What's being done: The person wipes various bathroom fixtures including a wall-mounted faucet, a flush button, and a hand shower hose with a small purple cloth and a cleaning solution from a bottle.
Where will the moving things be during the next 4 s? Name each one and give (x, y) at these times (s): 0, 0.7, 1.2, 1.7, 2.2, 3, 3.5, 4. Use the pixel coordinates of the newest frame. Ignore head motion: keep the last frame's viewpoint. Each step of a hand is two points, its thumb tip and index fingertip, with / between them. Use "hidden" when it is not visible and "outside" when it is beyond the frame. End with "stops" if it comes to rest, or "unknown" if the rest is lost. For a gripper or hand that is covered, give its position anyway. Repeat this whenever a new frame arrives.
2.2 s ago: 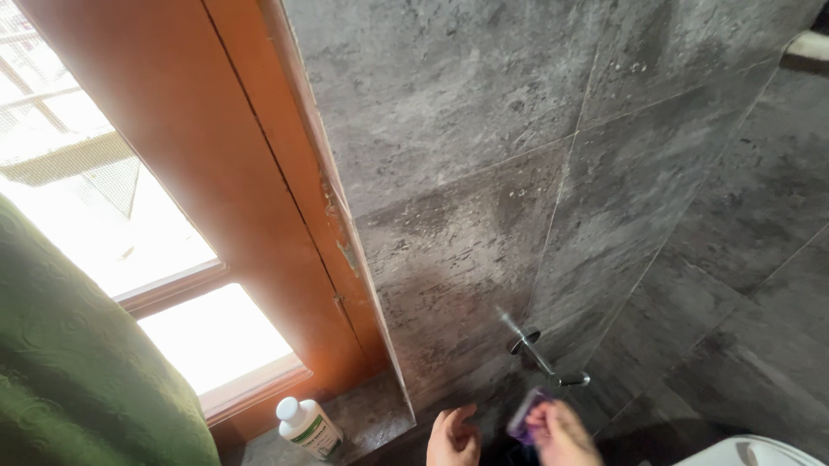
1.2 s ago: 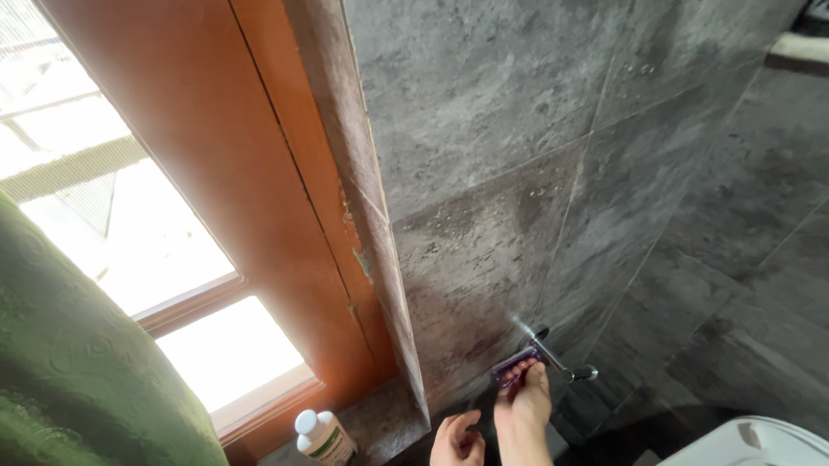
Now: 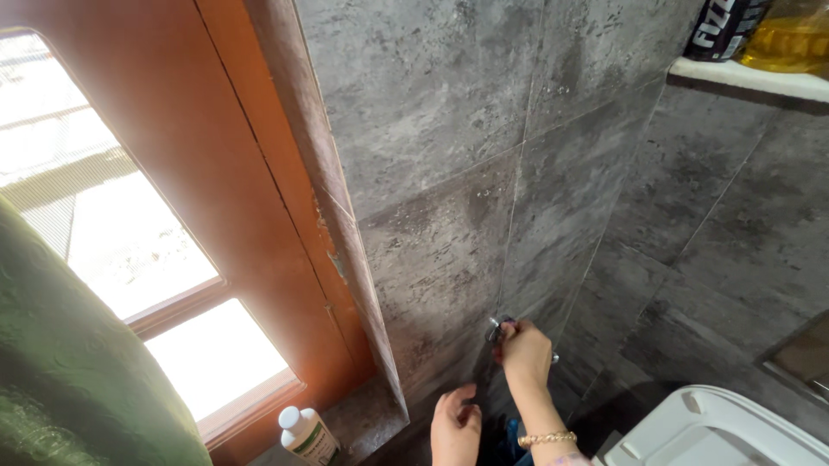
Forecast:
small purple scrub pad: (499, 340) (509, 350) (548, 376) (535, 373) (524, 391) outside outside outside
left hand: (472, 409)/(469, 389) (484, 409)/(484, 390) (471, 419)/(467, 400) (497, 430)/(495, 407) (473, 460)/(469, 437) outside outside/(727, 455) (700, 454)/(696, 430)
right hand: (506, 320)/(504, 330) (515, 337)/(513, 341) (564, 365)/(557, 368) (552, 362)/(542, 367) (541, 380)/(534, 386) outside outside outside

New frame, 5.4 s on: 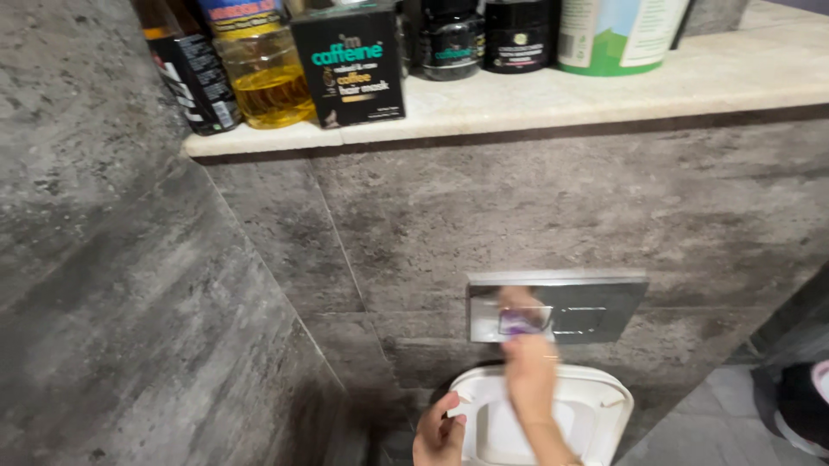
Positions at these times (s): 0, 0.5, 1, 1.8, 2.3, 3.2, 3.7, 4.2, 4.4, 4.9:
small purple scrub pad: (517, 330) (531, 344) (497, 337) (623, 281) (560, 296) (597, 315) (627, 296) (618, 328) (548, 339) (515, 346)
left hand: (460, 419)/(451, 397) (452, 414)/(445, 393) (456, 412)/(448, 390) (476, 406)/(469, 384) (495, 406)/(488, 382) (497, 403)/(490, 381) (495, 393)/(487, 372) (490, 387)/(482, 367) (488, 381)/(481, 360) (475, 361)/(468, 341)
right hand: (508, 343)/(511, 346) (517, 365)/(519, 360) (491, 361)/(483, 349) (624, 287)/(629, 287) (554, 305)/(559, 305) (592, 329)/(592, 334) (617, 309)/(616, 319) (618, 329)/(612, 336) (550, 341)/(542, 350) (554, 337)/(542, 337)

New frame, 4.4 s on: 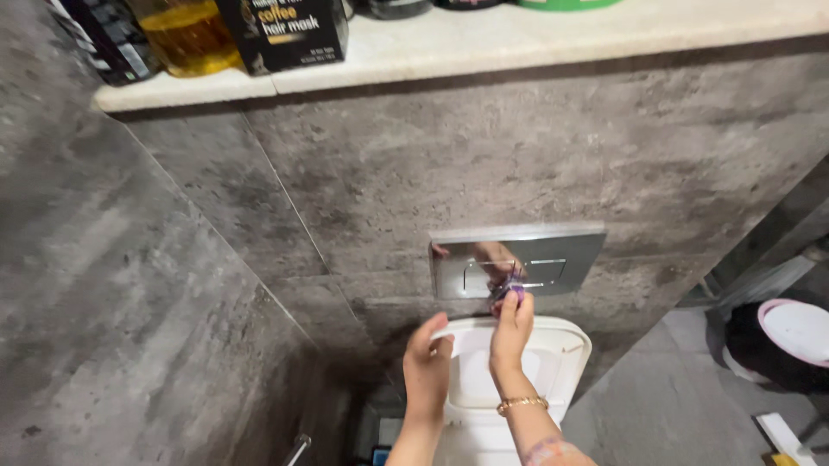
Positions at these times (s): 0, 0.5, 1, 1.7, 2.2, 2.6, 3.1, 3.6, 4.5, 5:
small purple scrub pad: (512, 293) (482, 301) (445, 303) (550, 284) (544, 291) (587, 285) (572, 261) (468, 270) outside outside
left hand: (449, 337)/(443, 317) (437, 318)/(431, 299) (402, 332)/(398, 312) (386, 367)/(384, 345) (421, 373)/(412, 349) (422, 377)/(413, 352) (422, 378)/(412, 355) (361, 464)/(347, 440) outside outside
right hand: (513, 295)/(506, 304) (519, 291)/(508, 291) (459, 293)/(450, 297) (535, 285)/(534, 289) (520, 297)/(524, 297) (571, 287)/(569, 294) (549, 261)/(550, 269) (459, 277)/(466, 283) outside outside

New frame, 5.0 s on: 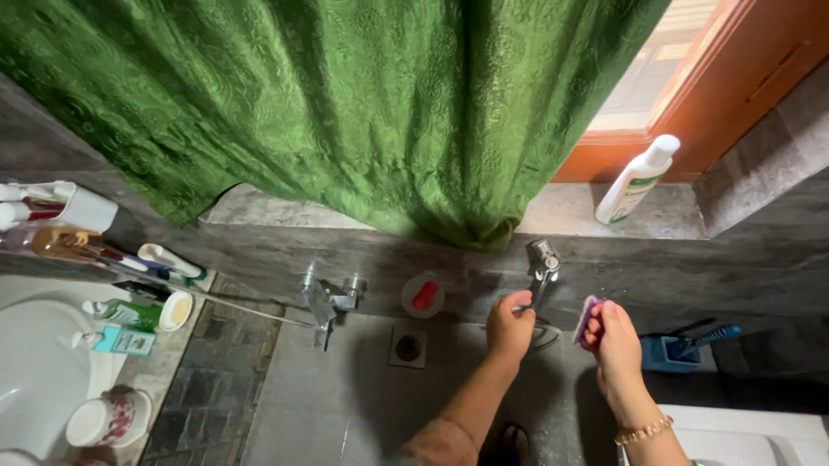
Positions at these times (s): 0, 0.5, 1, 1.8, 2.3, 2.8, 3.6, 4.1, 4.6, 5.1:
small purple scrub pad: (588, 320) (529, 252) (552, 259) (621, 346) (618, 319) (607, 348) outside outside outside outside
chrome hand shower with hose: (544, 264) (544, 264) (544, 264) (581, 284) (642, 266) (573, 266) (547, 430) outside outside outside
left hand: (529, 311)/(528, 295) (511, 286)/(512, 269) (511, 287)/(517, 277) (581, 281)/(596, 288) (627, 245)/(665, 267) (554, 238)/(602, 249) outside/(584, 435) outside outside outside
right hand: (609, 303)/(598, 314) (524, 255)/(531, 256) (563, 256)/(562, 262) (653, 336)/(629, 340) (650, 317)/(620, 316) (652, 339)/(615, 334) outside outside outside outside

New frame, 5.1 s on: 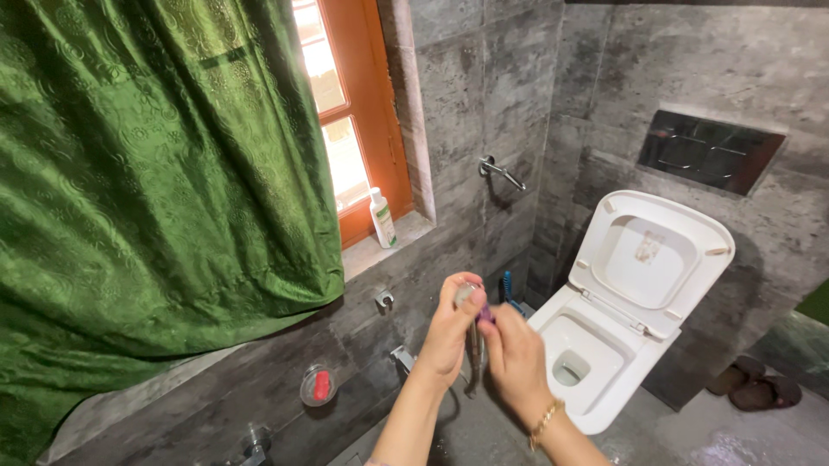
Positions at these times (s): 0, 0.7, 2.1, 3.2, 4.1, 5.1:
small purple scrub pad: (484, 316) (466, 344) (422, 314) (450, 310) (438, 284) (426, 282)
chrome hand shower with hose: (469, 306) (425, 292) (367, 269) (399, 277) (376, 304) (388, 345)
left hand: (474, 291)/(473, 278) (400, 271)/(414, 261) (406, 291)/(403, 291) (414, 293)/(414, 291) (392, 305)/(388, 296) (405, 341)/(399, 328)
right hand: (481, 326)/(484, 323) (473, 344)/(469, 347) (418, 327)/(421, 306) (452, 299)/(449, 307) (444, 282)/(439, 289) (420, 283)/(421, 286)

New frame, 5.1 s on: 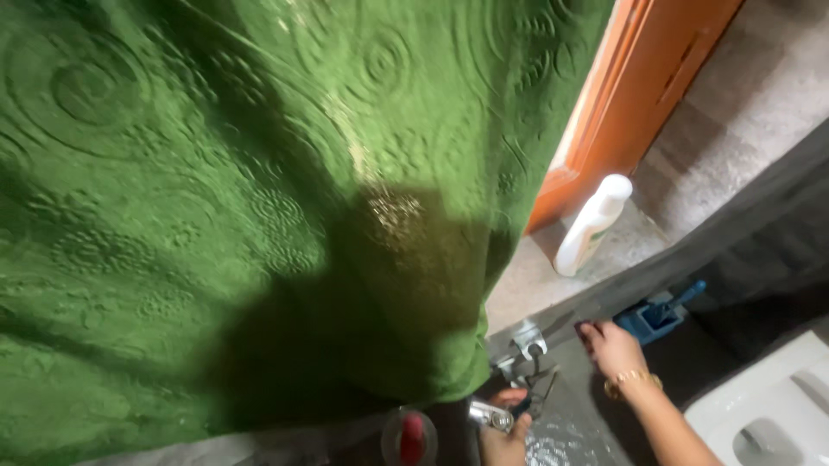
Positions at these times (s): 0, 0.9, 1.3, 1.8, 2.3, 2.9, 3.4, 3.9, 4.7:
small purple scrub pad: (586, 331) (501, 368) (484, 375) hidden hidden hidden hidden hidden hidden
chrome hand shower with hose: (496, 416) (478, 434) (475, 443) (479, 418) (484, 417) (482, 422) (480, 418) (478, 420) (465, 416)
left hand: (525, 419)/(520, 395) (504, 425)/(498, 401) (505, 429)/(502, 406) (506, 428)/(501, 404) (513, 427)/(508, 403) (511, 428)/(502, 405) (506, 428)/(500, 408) (505, 425)/(497, 405) (493, 423)/(485, 400)
right hand: (573, 329)/(572, 330) (498, 362)/(503, 364) (479, 371)/(484, 366) (507, 351)/(511, 349) (510, 360)/(514, 350) (492, 375)/(495, 367) (504, 363)/(515, 360) (497, 365)/(506, 361) (488, 365)/(500, 360)

